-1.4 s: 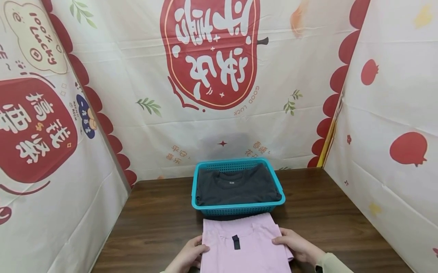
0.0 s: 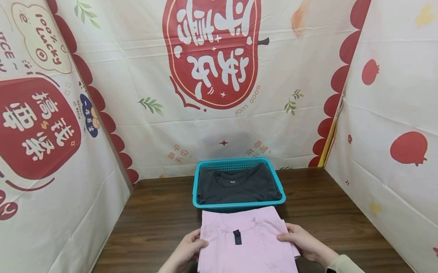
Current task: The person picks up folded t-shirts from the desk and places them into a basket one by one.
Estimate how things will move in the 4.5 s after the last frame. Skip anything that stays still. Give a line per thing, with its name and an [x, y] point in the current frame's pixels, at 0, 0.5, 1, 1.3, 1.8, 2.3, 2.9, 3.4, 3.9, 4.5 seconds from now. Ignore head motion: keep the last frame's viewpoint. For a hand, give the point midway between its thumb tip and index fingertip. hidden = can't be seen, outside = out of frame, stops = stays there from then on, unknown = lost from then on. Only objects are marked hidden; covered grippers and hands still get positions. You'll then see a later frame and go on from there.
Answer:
folded pink t-shirt: [246, 244] [247, 242] [246, 238] [245, 234] [242, 222] [241, 209] [241, 202] [241, 197] [241, 192] [239, 188]
left hand: [216, 237] [217, 235] [216, 229] [214, 227] [213, 216] [213, 205] [214, 201] [214, 197] [215, 190] [215, 185]
right hand: [281, 233] [284, 232] [284, 227] [283, 222] [278, 209] [275, 197] [274, 191] [274, 187] [273, 181] [270, 176]

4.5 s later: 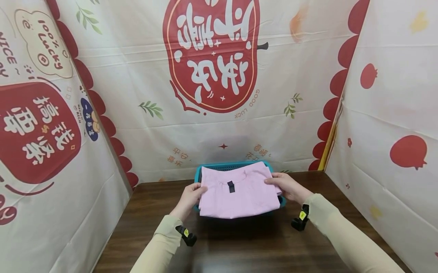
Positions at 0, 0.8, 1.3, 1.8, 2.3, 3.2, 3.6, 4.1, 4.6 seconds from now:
folded pink t-shirt: [239, 191] [237, 186] [236, 183] [237, 181] [237, 183] [237, 187] [237, 188] stops
left hand: [214, 188] [215, 181] [216, 177] [217, 176] [219, 178] [219, 183] [218, 185] [217, 188] [216, 188]
right hand: [270, 179] [269, 173] [268, 171] [268, 170] [268, 172] [267, 177] [267, 179] stops

